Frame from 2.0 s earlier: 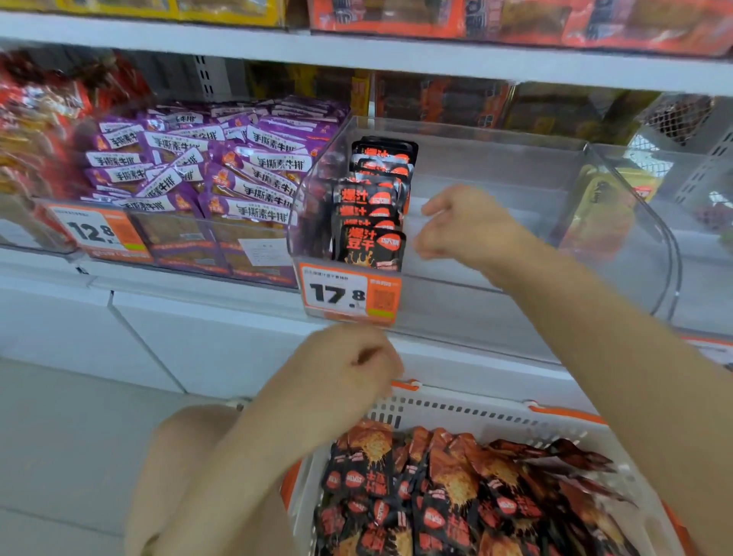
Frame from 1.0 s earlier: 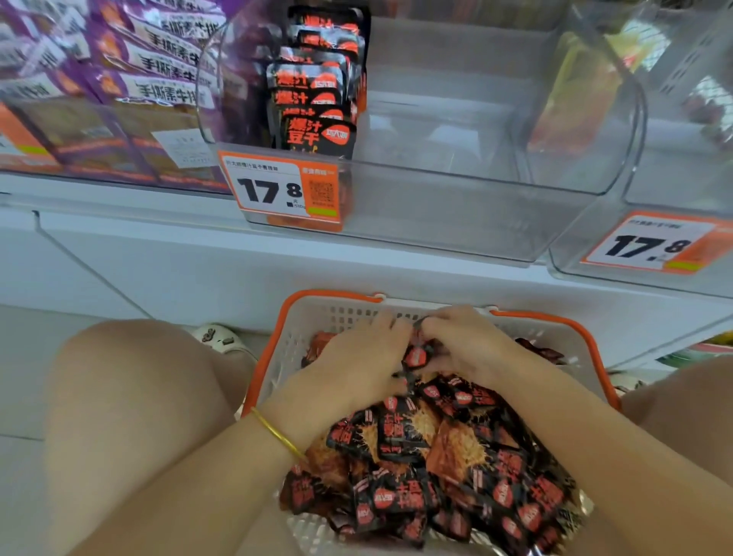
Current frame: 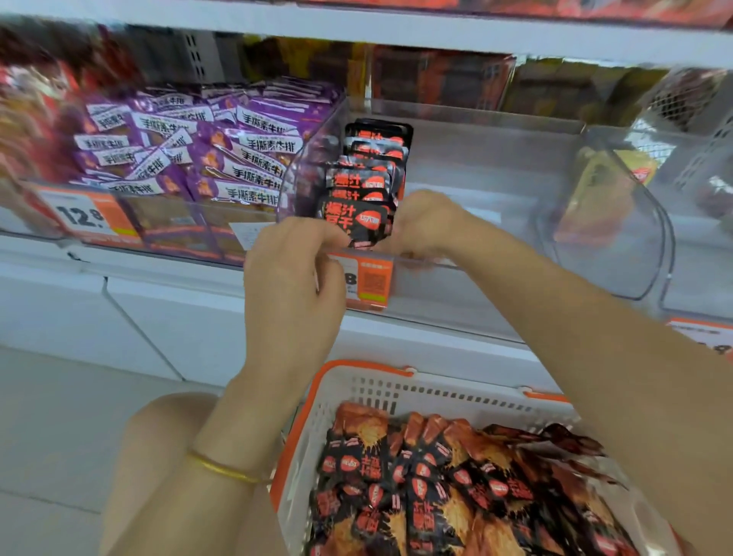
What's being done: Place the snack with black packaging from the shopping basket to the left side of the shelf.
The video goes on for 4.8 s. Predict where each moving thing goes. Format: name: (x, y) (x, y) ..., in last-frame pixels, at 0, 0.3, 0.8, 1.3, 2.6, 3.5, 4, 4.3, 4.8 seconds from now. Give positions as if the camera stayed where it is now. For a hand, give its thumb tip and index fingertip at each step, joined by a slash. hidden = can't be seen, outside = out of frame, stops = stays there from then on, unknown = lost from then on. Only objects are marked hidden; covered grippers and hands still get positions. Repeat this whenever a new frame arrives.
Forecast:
black and orange snack packet: hidden hidden (428, 502) (422, 436) (354, 222) (350, 223) (350, 223) (350, 223) hidden
black and orange snack packet: hidden hidden hidden hidden hidden hidden (457, 415) (437, 381) (385, 185)
left hand: (319, 256)/(341, 237) (396, 366)/(412, 364) (408, 407)/(416, 409) (440, 384)/(424, 406) (322, 245)/(338, 232) (429, 395)/(436, 401) (458, 462)/(448, 395) (422, 382)/(439, 364) (308, 235)/(325, 210)
right hand: (367, 240)/(390, 241) (424, 397)/(428, 399) (433, 533)/(435, 466) (418, 422)/(409, 429) (365, 245)/(381, 243) (478, 506)/(467, 498) (461, 389)/(465, 392) (461, 375)/(453, 367) (387, 195)/(393, 183)

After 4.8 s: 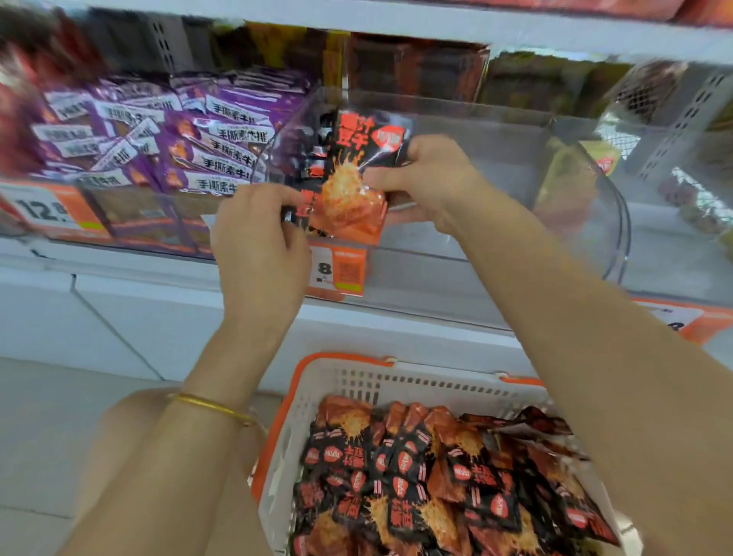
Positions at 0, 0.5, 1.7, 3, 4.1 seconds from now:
black and orange snack packet: (360, 175) (321, 204) (313, 209) hidden hidden
black and orange snack packet: hidden hidden (439, 439) (325, 210) (306, 210)
left hand: (281, 224)/(299, 200) (295, 223)/(314, 234) (434, 439)/(434, 416) (274, 250)/(306, 234) (426, 398)/(430, 403)
right hand: (361, 185)/(365, 173) (317, 240)/(332, 224) (447, 417)/(442, 424) (338, 236)/(368, 228) (453, 502)/(465, 452)

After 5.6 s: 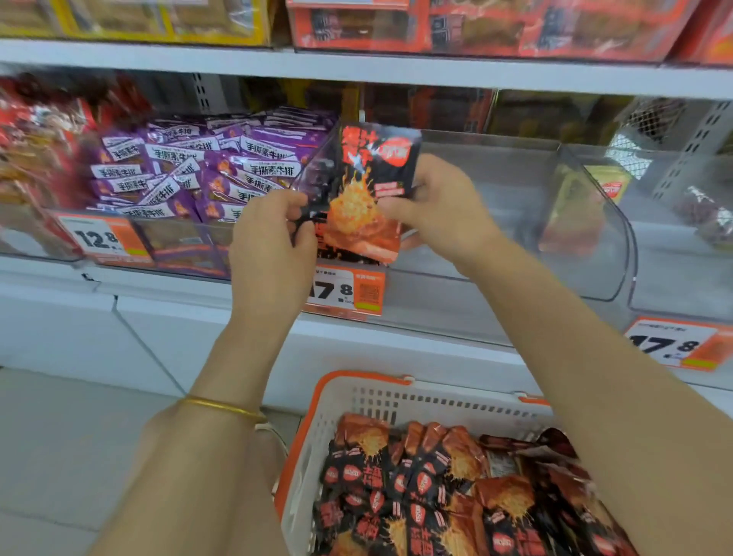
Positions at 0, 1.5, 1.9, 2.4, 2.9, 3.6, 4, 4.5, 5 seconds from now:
black and orange snack packet: (369, 191) (334, 247) (334, 247) (334, 247) hidden hidden hidden hidden hidden
black and orange snack packet: hidden hidden (475, 454) (412, 321) (337, 221) (344, 244) (351, 244) (348, 244) (347, 239)
left hand: (302, 216)/(302, 191) (427, 394)/(442, 388) (468, 485)/(463, 428) (387, 338)/(398, 312) (319, 212)/(315, 146) (308, 242)/(323, 211) (330, 238)/(340, 185) (324, 234)/(337, 197) (317, 229)/(329, 201)
right hand: (380, 206)/(383, 183) outside/(494, 494) (472, 432)/(461, 434) (429, 324)/(431, 319) (352, 227)/(363, 222) (388, 180)/(402, 215) (378, 186)/(354, 204) (372, 196)/(357, 213) (386, 172)/(360, 213)

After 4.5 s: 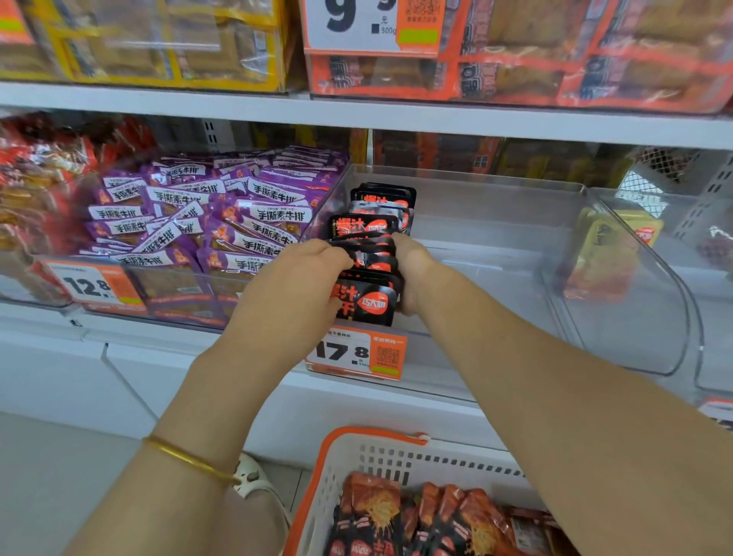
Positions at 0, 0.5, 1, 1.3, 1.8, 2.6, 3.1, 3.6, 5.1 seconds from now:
black and orange snack packet: hidden hidden hidden hidden hidden (497, 488) (460, 240) (435, 223) (465, 250)
left hand: (336, 289)/(351, 247) (328, 281)/(342, 251) (314, 297)/(334, 258) (374, 392)/(399, 382) (436, 506)/(437, 518) (498, 503)/(490, 446) (424, 270)/(403, 268) (412, 274)/(398, 282) (494, 472)/(476, 461)
right hand: (386, 240)/(370, 259) (403, 217)/(374, 260) (419, 222)/(395, 273) (470, 235)/(448, 245) outside/(491, 531) (512, 477)/(485, 463) (460, 247)/(472, 241) (439, 230)/(452, 245) (518, 484)/(517, 481)

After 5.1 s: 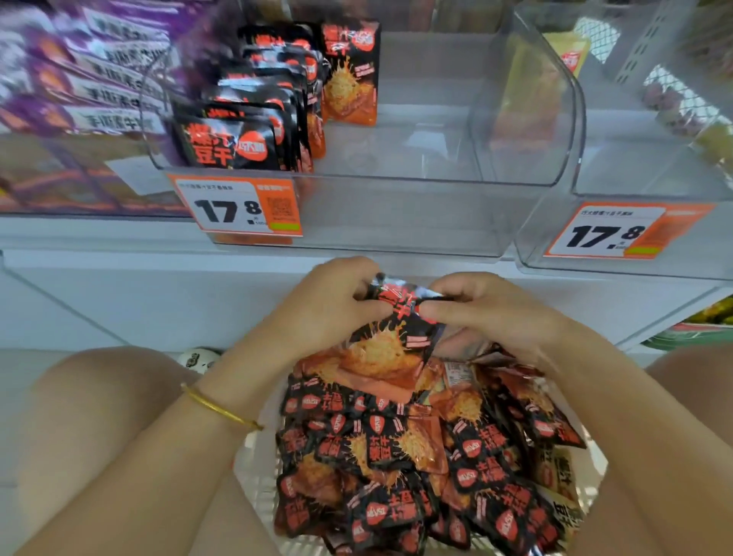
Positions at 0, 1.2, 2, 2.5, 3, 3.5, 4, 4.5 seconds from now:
black and orange snack packet: (392, 336) (357, 90) (345, 81) (345, 81) (345, 81) (345, 81) hidden hidden
black and orange snack packet: hidden hidden hidden (455, 363) (419, 297) (380, 84) (351, 84) (343, 78)
left hand: (396, 307)/(381, 301) (311, 131)/(313, 146) (438, 335)/(423, 349) (445, 386)/(441, 329) (418, 290)/(412, 247) (308, 95)/(314, 115) (312, 124)/(316, 145) (369, 172)/(391, 160)
right hand: (416, 313)/(417, 311) (344, 101)/(377, 88) (495, 368)/(494, 355) (459, 340)/(449, 330) (437, 291)/(424, 303) (359, 111)/(387, 88) (347, 98)/(375, 85) (418, 108)/(438, 81)

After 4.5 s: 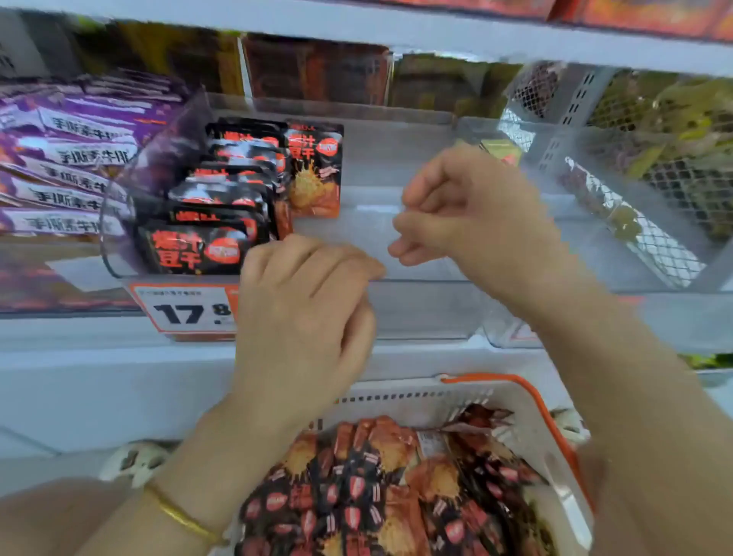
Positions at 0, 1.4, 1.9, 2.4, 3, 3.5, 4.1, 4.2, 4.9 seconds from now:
black and orange snack packet: hidden (404, 372) (339, 188) (315, 176) (324, 194) (324, 194) (324, 194) (324, 194) hidden
black and orange snack packet: hidden hidden hidden hidden hidden hidden (390, 384) (387, 362) (329, 191)
left hand: (352, 285)/(372, 269) (394, 337)/(403, 321) (291, 222)/(288, 244) (290, 225)/(288, 237) (421, 368)/(409, 381) (447, 437)/(429, 440) (408, 377)/(397, 330) (410, 343)/(394, 292) (288, 226)/(284, 234)
right hand: (394, 222)/(414, 205) (421, 392)/(406, 383) (330, 206)/(349, 191) (316, 197)/(342, 179) (483, 414)/(487, 409) (466, 445)/(458, 452) (428, 369)/(400, 385) (398, 392)/(395, 371) (328, 211)/(339, 201)

